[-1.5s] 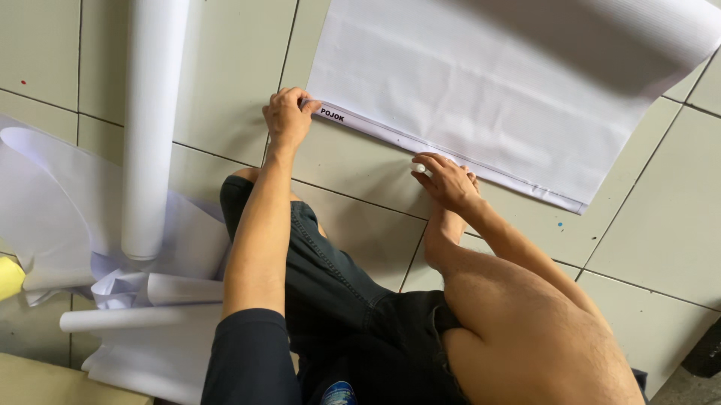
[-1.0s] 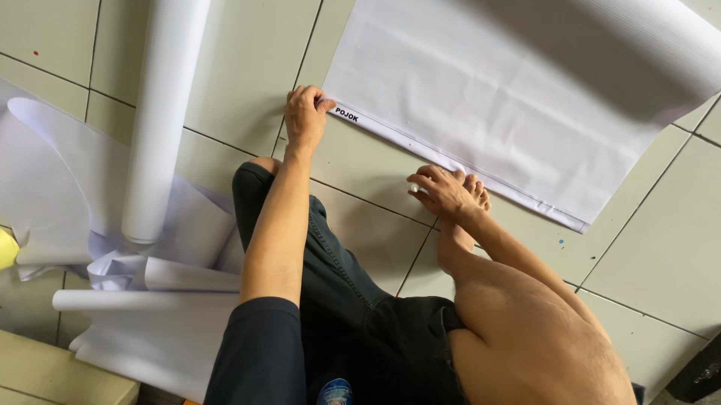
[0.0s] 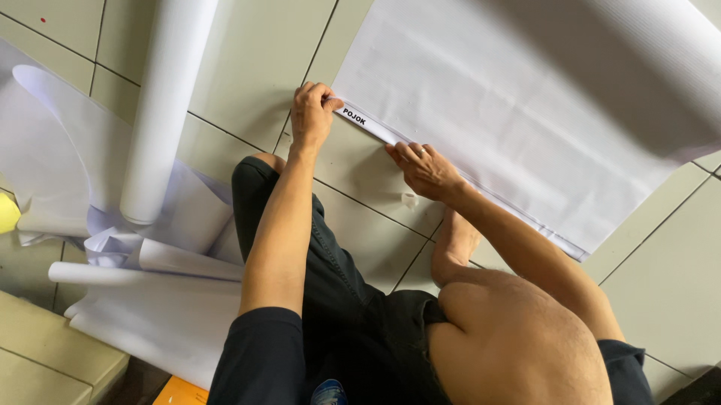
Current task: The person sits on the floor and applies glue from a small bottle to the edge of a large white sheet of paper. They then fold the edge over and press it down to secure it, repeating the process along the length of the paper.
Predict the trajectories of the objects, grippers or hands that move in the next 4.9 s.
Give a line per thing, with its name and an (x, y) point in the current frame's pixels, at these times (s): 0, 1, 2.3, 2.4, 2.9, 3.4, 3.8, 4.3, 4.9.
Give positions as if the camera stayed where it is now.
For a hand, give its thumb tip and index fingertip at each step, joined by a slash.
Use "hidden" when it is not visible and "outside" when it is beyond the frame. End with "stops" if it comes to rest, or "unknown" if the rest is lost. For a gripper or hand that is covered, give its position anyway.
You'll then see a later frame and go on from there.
small white glue bottle: (410, 200) (410, 200) (355, 109) (355, 109) (355, 110) (387, 130) (440, 159) (472, 166) (483, 162)
large white sheet marked POJOK: (518, 99) (521, 100) (503, 97) (503, 97) (504, 100) (509, 106) (512, 119) stops
right hand: (406, 172)/(392, 149) (402, 216)/(401, 176) (354, 115)/(353, 98) (353, 116)/(353, 100) (354, 116)/(352, 101) (386, 134)/(382, 120) (440, 164)/(439, 152) (482, 169)/(474, 160) (486, 165)/(477, 157)

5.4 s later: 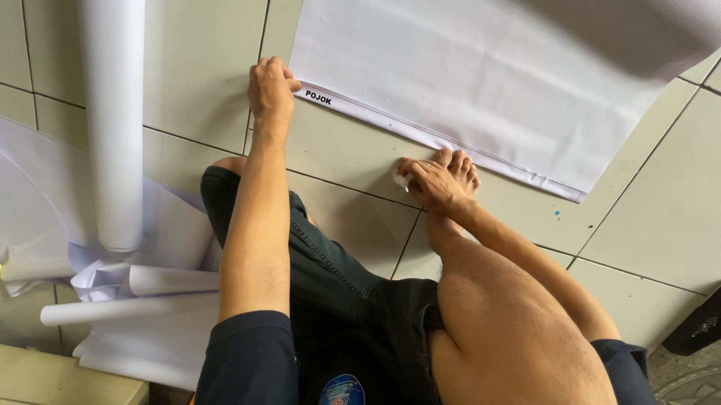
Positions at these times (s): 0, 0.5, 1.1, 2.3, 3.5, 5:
large white sheet marked POJOK: (484, 72) (488, 70) (487, 68) (492, 64) (491, 66) (493, 52)
left hand: (285, 92)/(288, 81) (285, 92)/(286, 72) (360, 153)/(388, 125) (321, 136)/(332, 102) (320, 134)/(330, 103) (368, 94)/(386, 60)
right hand: (413, 185)/(404, 173) (421, 145)/(402, 125) (413, 160)/(404, 129) (415, 158)/(402, 126) (416, 153)/(403, 128) (422, 161)/(408, 138)

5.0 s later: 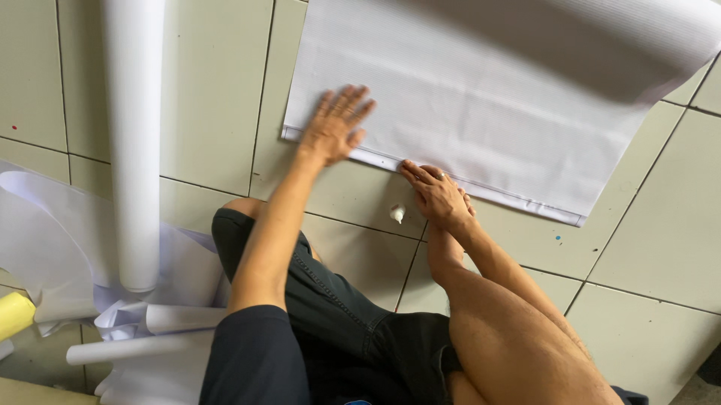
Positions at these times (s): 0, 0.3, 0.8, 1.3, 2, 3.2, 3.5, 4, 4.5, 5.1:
large white sheet marked POJOK: (473, 90) (473, 90) (480, 79) (493, 88) (495, 80) (579, 111) (610, 112) (625, 103) (465, 52) (561, 82)
left hand: (361, 133)/(375, 102) (253, 101)/(229, 73) (340, 156)/(350, 144) (411, 181)/(438, 170) (350, 153)/(353, 137) (430, 94)/(409, 55) (457, 111)/(454, 104) (504, 107)/(513, 107) (348, 45)/outside (363, 58)/(336, 42)
right hand: (417, 192)/(401, 171) (419, 192)/(402, 167) (482, 194)/(488, 186) (470, 186)/(466, 175) (485, 184)/(488, 174) (608, 224)/(609, 227) (608, 219)/(610, 223) (628, 187)/(628, 189) (598, 145)/(594, 141) outside

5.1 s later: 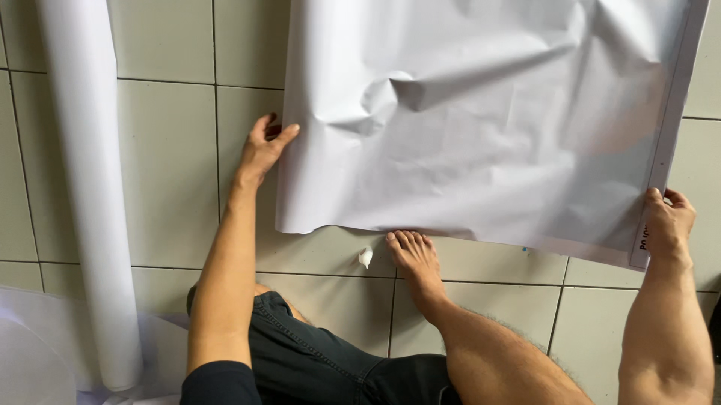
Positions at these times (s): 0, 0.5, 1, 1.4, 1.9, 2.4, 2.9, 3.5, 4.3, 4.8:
large white sheet marked POJOK: (479, 113) (424, 113) (300, 125) (305, 136) (299, 127) (299, 131) (303, 139) (312, 148) stops
left hand: (295, 127)/(272, 115) (261, 112)/(247, 106) (173, 119)/(120, 93) (337, 202)/(312, 161) (320, 175)/(287, 137) (367, 211)/(379, 199) (226, 217)/(237, 194) (223, 211)/(228, 209) (225, 192)/(213, 197) (225, 191)/(213, 196)
right hand: (652, 186)/(658, 187) (612, 175)/(605, 176) (492, 169)/(503, 153) (496, 240)/(492, 207) (477, 210)/(475, 191) (482, 203)/(482, 200) (487, 206)/(486, 206) (492, 219)/(490, 219) (498, 209)/(498, 202) (496, 210)/(500, 207)

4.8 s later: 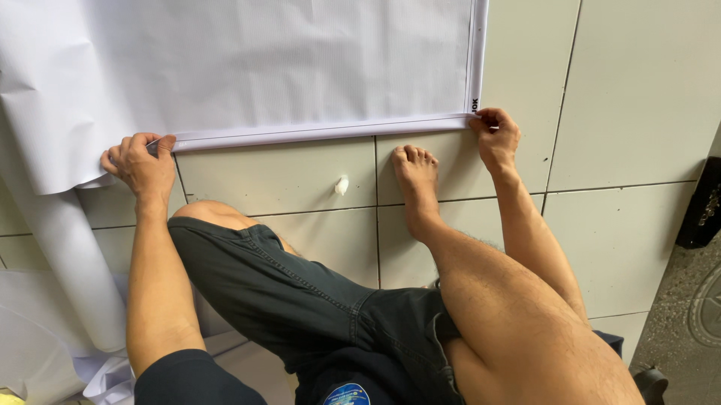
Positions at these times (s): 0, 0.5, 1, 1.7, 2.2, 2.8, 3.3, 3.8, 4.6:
large white sheet marked POJOK: (254, 65) (252, 62) (245, 60) (257, 69) (250, 67) (268, 66) (270, 64) (247, 75) (247, 75)
left hand: (172, 134)/(159, 141) (172, 134)/(159, 140) (171, 133)/(160, 142) (178, 137)/(156, 143) (174, 133)/(149, 139) (168, 139)/(143, 142) (182, 139)/(176, 132) (187, 136)/(170, 140) (186, 134)/(169, 139)
right hand: (472, 119)/(476, 115) (470, 122)/(478, 109) (470, 119)/(476, 113) (474, 106)/(477, 104) (425, 152)/(423, 153) (235, 168)/(204, 145) (210, 169)/(187, 147) (422, 144)/(409, 132) (448, 157)/(422, 134)

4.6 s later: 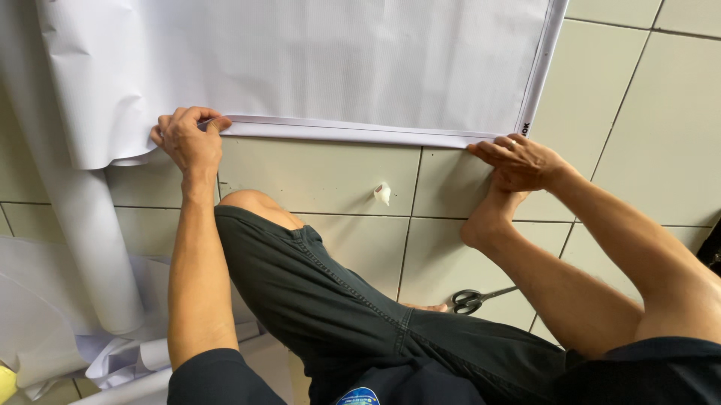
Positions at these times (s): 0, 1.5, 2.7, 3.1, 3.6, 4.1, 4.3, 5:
small white glue bottle: (383, 195) (383, 195) (384, 189) (304, 125) (257, 117) (250, 125) (268, 126) (421, 129)
large white sheet marked POJOK: (310, 65) (309, 61) (326, 65) (330, 62) (330, 65) (333, 70) (333, 72) (314, 74)
left hand: (235, 119)/(216, 122) (231, 116)/(212, 117) (224, 114)/(215, 114) (222, 118)/(210, 120) (221, 121)/(209, 123) (220, 120)/(209, 122) (222, 121)/(210, 123) (227, 118)/(213, 119)
right hand: (495, 175)/(475, 149) (513, 126)/(520, 119) (375, 194)/(372, 183) (300, 132)/(296, 115) (253, 123)/(247, 107) (248, 132)/(241, 119) (268, 132)/(260, 120) (420, 133)/(417, 123)

